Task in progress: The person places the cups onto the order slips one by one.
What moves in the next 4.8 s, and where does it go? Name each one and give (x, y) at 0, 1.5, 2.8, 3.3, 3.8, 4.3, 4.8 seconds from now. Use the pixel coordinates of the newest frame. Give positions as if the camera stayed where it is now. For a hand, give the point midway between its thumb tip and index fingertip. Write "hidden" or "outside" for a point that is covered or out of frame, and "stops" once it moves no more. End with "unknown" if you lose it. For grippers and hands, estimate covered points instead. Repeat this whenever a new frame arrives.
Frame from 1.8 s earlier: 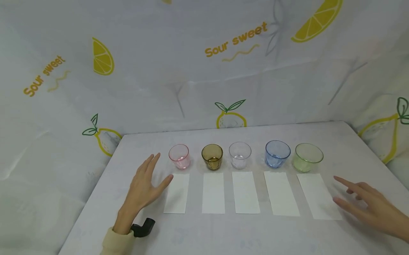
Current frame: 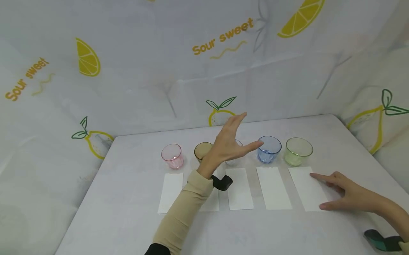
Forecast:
green glass cup: (298, 152) (298, 152) (300, 148) (302, 146) (305, 150) (310, 157) (312, 164)
left hand: (259, 127) (308, 149) (308, 146) (311, 144) (315, 147) (321, 155) (323, 163)

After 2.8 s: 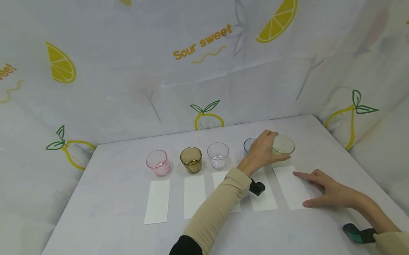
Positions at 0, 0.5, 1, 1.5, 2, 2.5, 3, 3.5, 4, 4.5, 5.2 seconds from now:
green glass cup: (282, 148) (284, 146) (287, 149) (292, 156) (294, 163) (298, 172) (299, 179) stops
left hand: (289, 145) (292, 143) (295, 147) (301, 154) (303, 161) (306, 170) (308, 177) (308, 178) (308, 177) (308, 178) (303, 171)
right hand: (304, 190) (304, 189) (304, 189) (307, 189) (309, 191) (308, 189) (310, 192) stops

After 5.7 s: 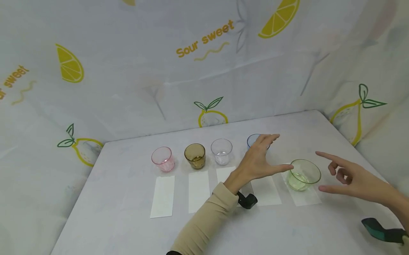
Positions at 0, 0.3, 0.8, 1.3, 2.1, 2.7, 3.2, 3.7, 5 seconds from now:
blue glass cup: (254, 142) (254, 142) (254, 142) (254, 142) (254, 142) (254, 142) (258, 147) (258, 144) (259, 153)
left hand: (292, 151) (280, 142) (270, 136) (264, 136) (266, 143) (265, 144) (265, 144) (266, 142) (269, 152)
right hand: (324, 171) (325, 164) (305, 168) (282, 179) (272, 187) (274, 192) stops

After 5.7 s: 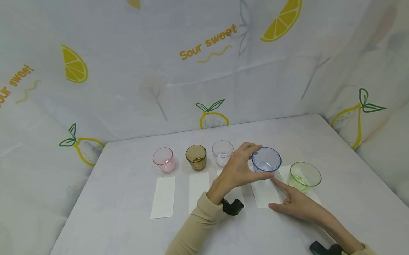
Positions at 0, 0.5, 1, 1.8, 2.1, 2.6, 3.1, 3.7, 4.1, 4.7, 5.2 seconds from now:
blue glass cup: (265, 162) (265, 164) (265, 167) (265, 172) (266, 174) stops
left hand: (273, 161) (272, 163) (273, 166) (273, 170) (273, 172) (274, 174) (273, 175) (273, 176) (273, 176) (270, 167) (253, 151)
right hand: (275, 193) (276, 193) (276, 194) (277, 194) (278, 194) (278, 194) (277, 194) (278, 194) (278, 193) (284, 185) (279, 176)

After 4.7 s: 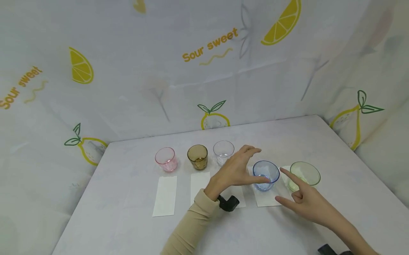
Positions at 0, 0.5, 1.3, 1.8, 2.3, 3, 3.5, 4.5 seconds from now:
clear glass cup: (224, 152) (224, 152) (224, 152) (224, 152) (224, 152) (223, 154) (223, 151) (222, 160)
left hand: (270, 166) (254, 151) (234, 148) (233, 149) (231, 150) (231, 151) (231, 149) (232, 160)
right hand: (283, 184) (279, 175) (251, 177) (241, 185) (239, 190) (241, 192) stops

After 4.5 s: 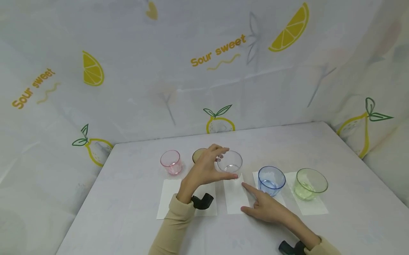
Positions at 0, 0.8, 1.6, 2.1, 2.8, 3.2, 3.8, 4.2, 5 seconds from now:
clear glass cup: (230, 164) (230, 171) (233, 178) (234, 182) stops
left hand: (237, 164) (238, 172) (241, 179) (242, 183) (242, 183) (241, 182) (242, 182) (241, 179) (222, 161)
right hand: (246, 198) (246, 198) (247, 198) (247, 198) (247, 198) (247, 199) (248, 198) (250, 196) (244, 186)

